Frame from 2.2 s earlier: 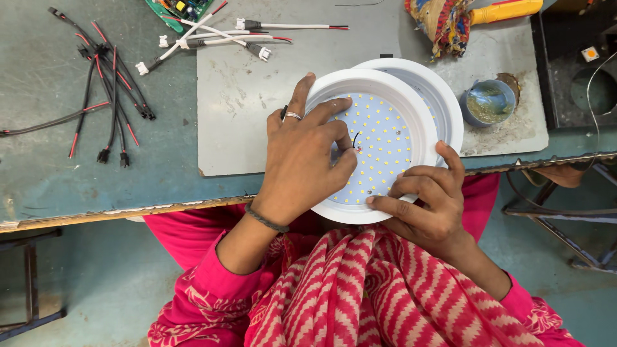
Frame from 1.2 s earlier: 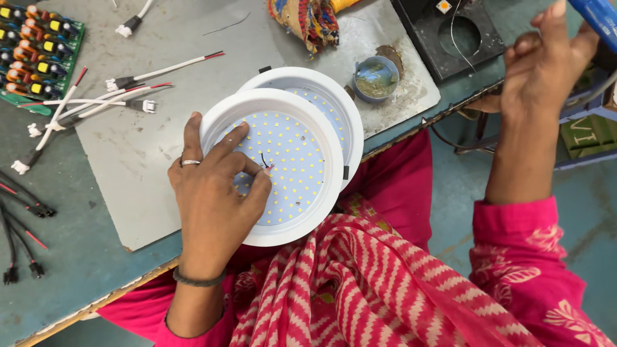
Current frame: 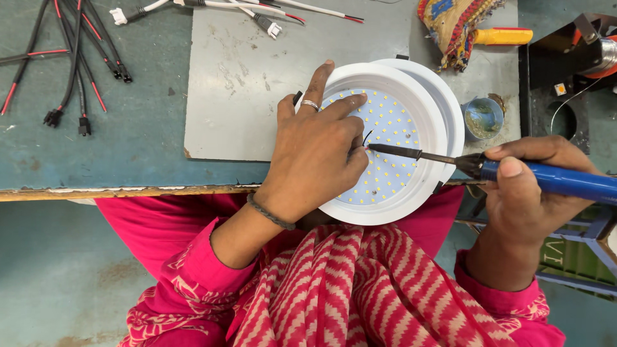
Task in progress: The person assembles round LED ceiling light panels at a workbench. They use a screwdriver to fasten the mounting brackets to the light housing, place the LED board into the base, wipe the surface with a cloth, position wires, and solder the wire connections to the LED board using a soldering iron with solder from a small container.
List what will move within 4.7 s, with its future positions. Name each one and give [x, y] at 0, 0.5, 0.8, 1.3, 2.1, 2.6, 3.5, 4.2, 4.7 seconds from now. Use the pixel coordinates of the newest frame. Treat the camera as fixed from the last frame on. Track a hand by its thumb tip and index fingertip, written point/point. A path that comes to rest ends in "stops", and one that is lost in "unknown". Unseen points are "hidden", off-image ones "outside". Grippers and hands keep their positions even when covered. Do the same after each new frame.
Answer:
round white LED light panel: [369, 144] [368, 145] [367, 145] [367, 146] [367, 146] [363, 147] [229, 167] [338, 144] [337, 144]
round white LED light panel: [421, 104] [421, 104] [421, 104] [421, 104] [421, 104] [421, 104] [409, 101] [431, 58] [431, 58]
blue-handled soldering iron: [496, 170] [495, 170] [500, 169] [492, 171] [511, 166] [460, 148] [473, 111] [420, 135] [394, 169]
left hand: [353, 150]/[345, 151] [354, 151]/[344, 151] [352, 148]/[345, 146] [351, 147]/[346, 146] [350, 151]/[344, 151] [336, 226]/[327, 164] [164, 127]/[175, 96] [326, 138]/[334, 124] [326, 154]/[342, 146]
right hand: [511, 159]/[521, 159] [502, 158]/[502, 159] [515, 156]/[523, 154] [493, 155]/[504, 161] [552, 161]/[574, 152] [455, 192]/[477, 156] [436, 138]/[469, 114] [401, 176]/[422, 148] [375, 207]/[395, 183]

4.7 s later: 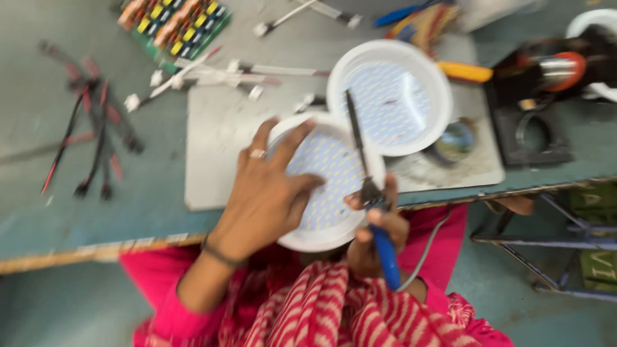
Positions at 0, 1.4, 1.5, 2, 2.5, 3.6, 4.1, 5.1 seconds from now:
blue-handled soldering iron: [372, 198] [502, 132] [493, 122] [513, 147] [523, 169] [421, 171] [453, 179] [540, 173]
small blue cup of solder flux: [453, 141] [453, 141] [452, 145] [447, 164] [451, 169] [347, 187] [370, 185] [458, 153]
left hand: [307, 192]/[321, 183] [309, 194]/[301, 197] [312, 198]/[306, 197] [315, 195]/[309, 192] [319, 194]/[315, 189] [323, 188]/[317, 183] [322, 188]/[314, 186] [314, 182]/[308, 183]
right hand: [360, 236]/[376, 211] [429, 172]/[489, 139] [425, 164]/[483, 125] [433, 181]/[496, 161] [441, 185]/[517, 175] [352, 212]/[393, 202] [373, 212]/[430, 206] [497, 193]/[545, 177]

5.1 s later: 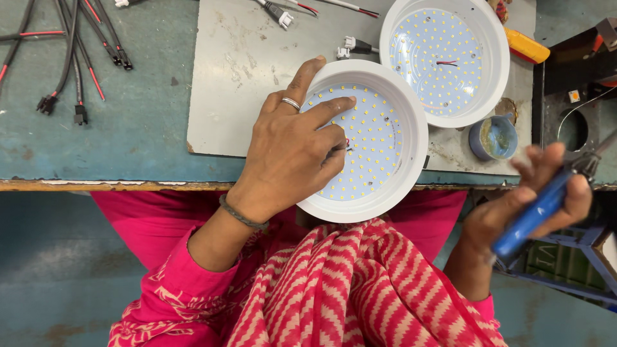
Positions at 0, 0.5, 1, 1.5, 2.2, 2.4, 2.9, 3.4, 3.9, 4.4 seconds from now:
blue-handled soldering iron: [574, 173] [488, 211] [472, 203] [480, 207] [470, 206] [470, 206] [472, 206] [468, 209] [469, 207] [484, 209]
right hand: [523, 187]/[576, 179] [496, 204]/[519, 224] [481, 202]/[507, 194] [491, 205]/[527, 203] [474, 202]/[514, 200] [471, 204]/[513, 201] [473, 201]/[517, 201] [465, 208]/[498, 197] [470, 203]/[516, 200] [484, 205]/[530, 206]

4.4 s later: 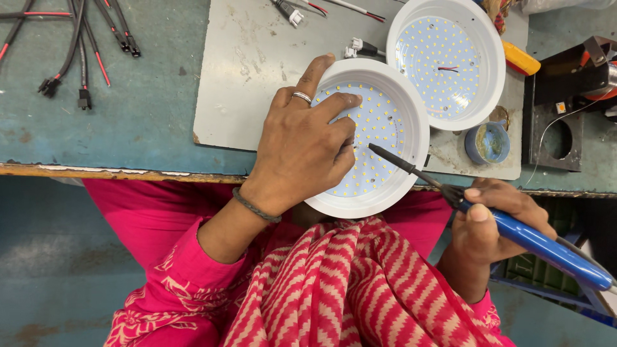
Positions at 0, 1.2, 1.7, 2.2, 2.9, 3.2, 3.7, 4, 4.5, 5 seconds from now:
round white LED light panel: [353, 138] [372, 145] outside outside outside outside hidden hidden hidden hidden
round white LED light panel: [445, 64] [445, 64] [445, 64] [445, 64] [419, 71] [337, 146] [368, 147] [354, 145] [361, 153] [354, 150]
blue-handled soldering iron: [477, 209] hidden hidden [537, 203] [505, 202] [462, 179] [441, 157] [426, 166] [423, 176] [421, 175]
left hand: [345, 145]/[339, 138] [327, 93]/[318, 64] outside outside outside [369, 93]/[369, 85] [365, 178]/[356, 154] [358, 149]/[349, 145] [342, 118]/[326, 128] [349, 162]/[347, 158]
right hand: [477, 205]/[520, 207] [523, 211]/[518, 200] unknown

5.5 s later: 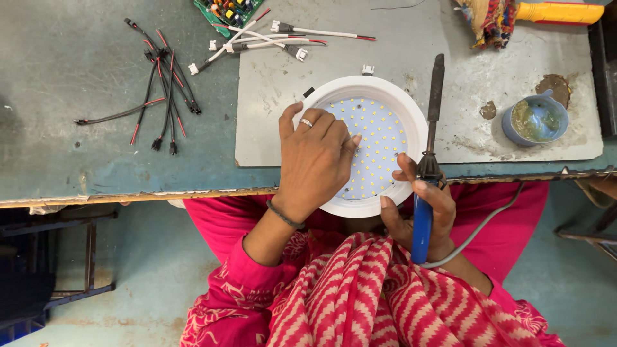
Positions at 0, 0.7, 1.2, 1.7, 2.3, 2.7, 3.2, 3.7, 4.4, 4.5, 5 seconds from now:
round white LED light panel: [360, 147] [361, 142] [362, 142] [363, 144] [366, 153] [369, 157] [382, 154] [388, 152] stops
blue-handled soldering iron: [428, 166] [435, 161] [434, 161] [438, 165] [480, 164] [564, 144] [593, 99] [543, 129] [498, 139] [497, 140] [490, 141]
small blue cup of solder flux: [535, 120] [535, 120] [535, 120] [535, 120] [535, 120] [535, 120] [500, 121] [448, 153] [415, 154] [414, 155] [410, 156]
left hand: [357, 137]/[344, 141] [341, 122]/[318, 145] [341, 152]/[334, 151] [347, 169]/[354, 162] [370, 163]/[365, 157] [374, 171]/[365, 164] [375, 167]/[366, 164] [377, 167]/[371, 161] [382, 161]/[372, 156] stops
right hand: [383, 196]/[418, 183] [386, 192]/[423, 179] [388, 192]/[423, 179] [392, 194]/[428, 184] [419, 187]/[465, 182] [473, 163]/[562, 146] [479, 146]/[575, 100] [442, 182]/[527, 150] [414, 186]/[467, 165] [414, 186]/[468, 164] [410, 188]/[462, 167]

